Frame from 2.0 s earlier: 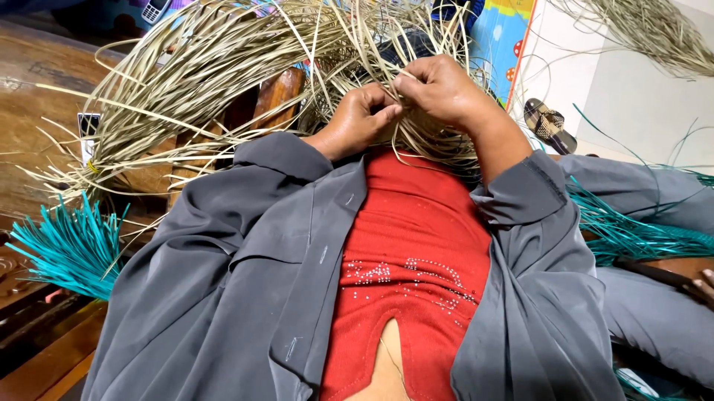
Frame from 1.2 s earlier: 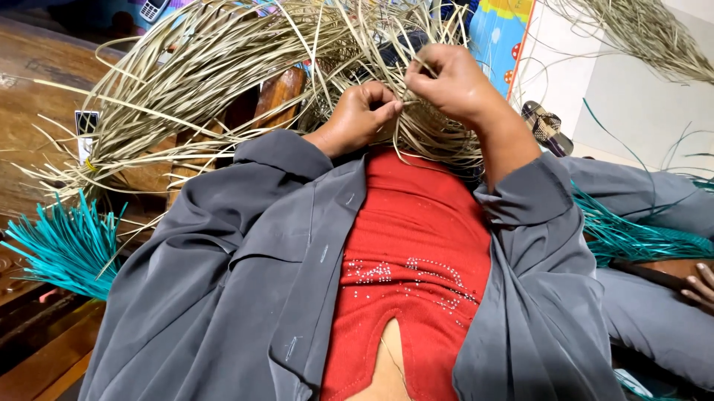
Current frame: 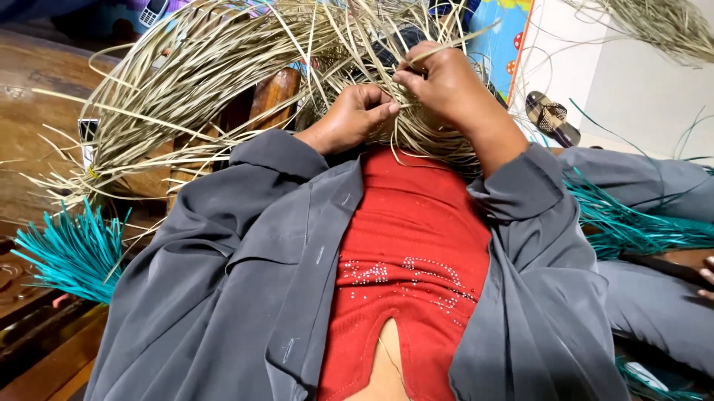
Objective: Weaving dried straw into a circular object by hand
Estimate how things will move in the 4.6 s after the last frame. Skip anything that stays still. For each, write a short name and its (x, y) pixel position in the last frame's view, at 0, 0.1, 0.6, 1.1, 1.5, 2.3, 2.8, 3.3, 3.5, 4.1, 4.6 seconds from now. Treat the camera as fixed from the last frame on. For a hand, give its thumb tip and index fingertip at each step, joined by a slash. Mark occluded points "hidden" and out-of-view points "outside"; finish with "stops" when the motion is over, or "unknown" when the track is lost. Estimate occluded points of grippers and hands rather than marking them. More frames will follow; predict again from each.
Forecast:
round woven straw piece with loose strands: (408, 98) (409, 99) (418, 96) (420, 84) (419, 84) (414, 94) (415, 89) (413, 86) (410, 86) (415, 85) (418, 82)
left hand: (395, 109)/(390, 118) (395, 110)/(390, 118) (399, 108)/(393, 116) (396, 102)/(393, 101) (393, 98)/(389, 101) (393, 102)/(386, 108) (396, 107)/(390, 110) (392, 106)/(388, 109) (391, 107)/(389, 108) (393, 106)/(392, 106) (400, 105)/(399, 108)
right hand: (402, 78)/(402, 75) (399, 78)/(400, 75) (429, 90)/(433, 90) (401, 125)/(409, 123) (387, 137)/(389, 128) (438, 102)/(427, 107) (407, 116)/(413, 115) (412, 117)/(406, 113) (404, 117)/(411, 118) (402, 114)/(406, 132) (396, 117)/(400, 115)

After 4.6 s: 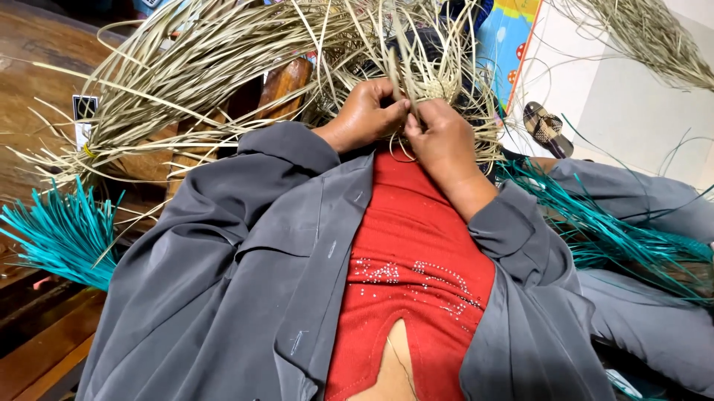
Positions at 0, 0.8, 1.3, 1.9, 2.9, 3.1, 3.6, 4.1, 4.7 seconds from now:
round woven straw piece with loose strands: (433, 85) (431, 92) (425, 97) (421, 92) (422, 98) (420, 96) (422, 98) stops
right hand: (409, 117)/(413, 116) (419, 117)/(412, 102) (441, 101)/(434, 93) (422, 100)/(418, 96) (424, 98)/(416, 95) (420, 100)/(413, 97) (423, 98)/(412, 96) (413, 90)/(412, 91) (424, 102)/(426, 99)

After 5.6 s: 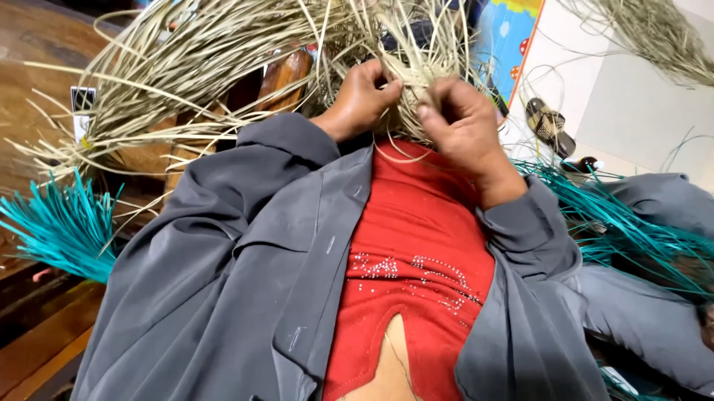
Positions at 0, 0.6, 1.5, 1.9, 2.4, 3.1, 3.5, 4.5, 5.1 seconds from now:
left hand: (400, 87)/(397, 87) (403, 90)/(400, 95) (399, 93)/(394, 101) (398, 94)/(394, 102) (400, 98)/(396, 102) (406, 103)/(404, 101) (401, 96)/(398, 97) (407, 100)/(413, 96) (401, 93)/(404, 91)
right hand: (424, 115)/(426, 109) (425, 105)/(416, 101) (416, 108)/(425, 114) (410, 108)/(409, 117) (415, 109)/(419, 112) (411, 105)/(404, 88) (434, 96)/(433, 56) (414, 98)/(416, 93) (414, 102)/(411, 84)

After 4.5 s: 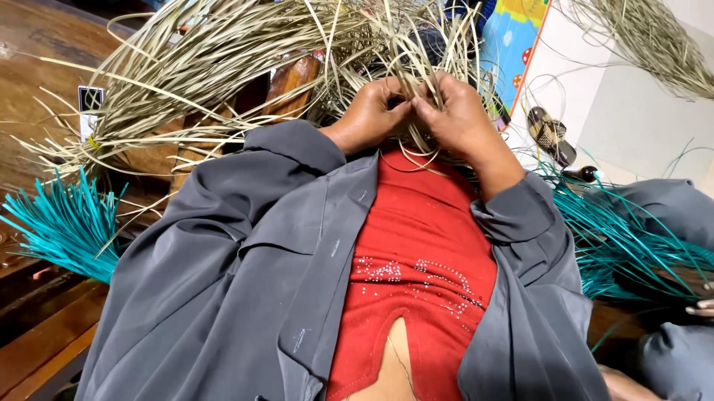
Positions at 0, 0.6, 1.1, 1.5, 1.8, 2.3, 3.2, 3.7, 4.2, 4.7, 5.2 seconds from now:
round woven straw piece with loose strands: (418, 91) (423, 90) (425, 91) (426, 89) (432, 88) (430, 101) (428, 84) stops
left hand: (413, 107)/(419, 102) (407, 100)/(411, 97) (407, 94)/(405, 96) (406, 102)/(413, 97) (410, 100)/(411, 103) (409, 100)/(405, 102) (407, 108)/(410, 111) (406, 105)/(408, 105) (406, 106)/(407, 105) (408, 112)/(405, 110) (409, 113)/(407, 111)
right hand: (420, 105)/(422, 100) (420, 108)/(418, 91) (428, 117)/(430, 114) (418, 103)/(419, 99) (415, 128)/(414, 126) (454, 111)/(459, 109) (414, 128)/(421, 128) (411, 125)/(417, 136) (427, 119)/(431, 122) (407, 127)/(407, 123) (419, 121)/(415, 111)

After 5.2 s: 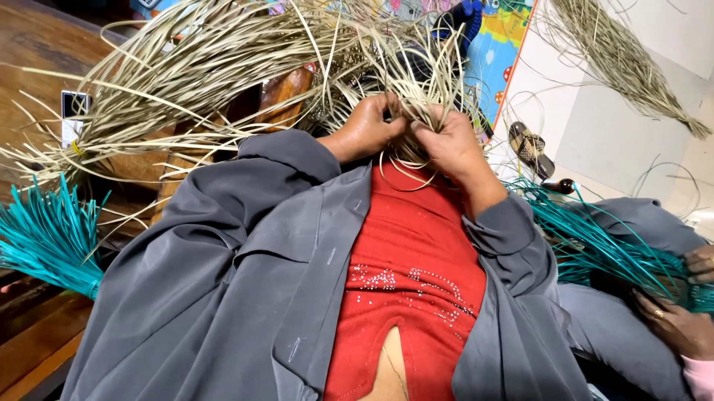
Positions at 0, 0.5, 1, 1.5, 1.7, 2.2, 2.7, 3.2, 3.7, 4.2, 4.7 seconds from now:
round woven straw piece with loose strands: (422, 100) (413, 117) (414, 115) (424, 99) (422, 99) (419, 104) (423, 106) (421, 104) (414, 111) (416, 117) (417, 120)
right hand: (414, 131)/(410, 121) (416, 121)/(412, 114) (404, 121)/(409, 122) (405, 142)/(401, 132) (398, 150)/(391, 128) (425, 129)/(422, 135) (417, 140)/(414, 138) (418, 142)/(415, 136) (411, 126)/(407, 114) (418, 115)/(415, 113) (409, 123)/(413, 113)

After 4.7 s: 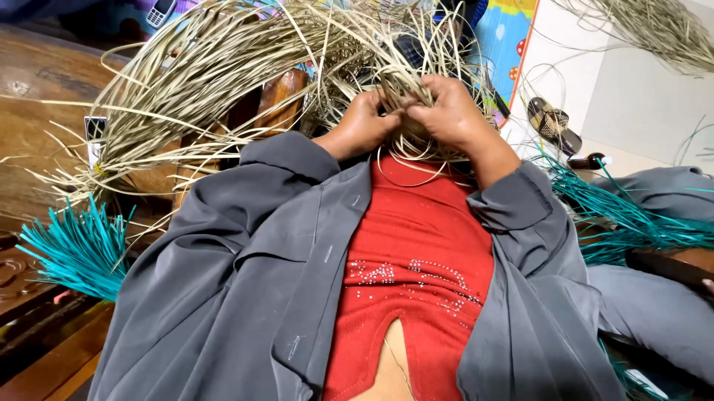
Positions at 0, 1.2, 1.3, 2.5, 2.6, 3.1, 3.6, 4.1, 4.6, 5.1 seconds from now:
round woven straw piece with loose strands: (413, 107) (423, 90) (420, 86) (396, 98) (398, 97) (404, 101) (399, 104) (402, 91) (400, 107) (403, 108)
left hand: (406, 117)/(407, 111) (404, 100)/(400, 102) (405, 91)/(399, 94) (406, 111)/(400, 110) (406, 115)/(400, 111) (399, 124)/(394, 122) (396, 131)/(394, 130) (402, 135)/(395, 132) (397, 129)/(401, 118) (397, 127)/(402, 123)

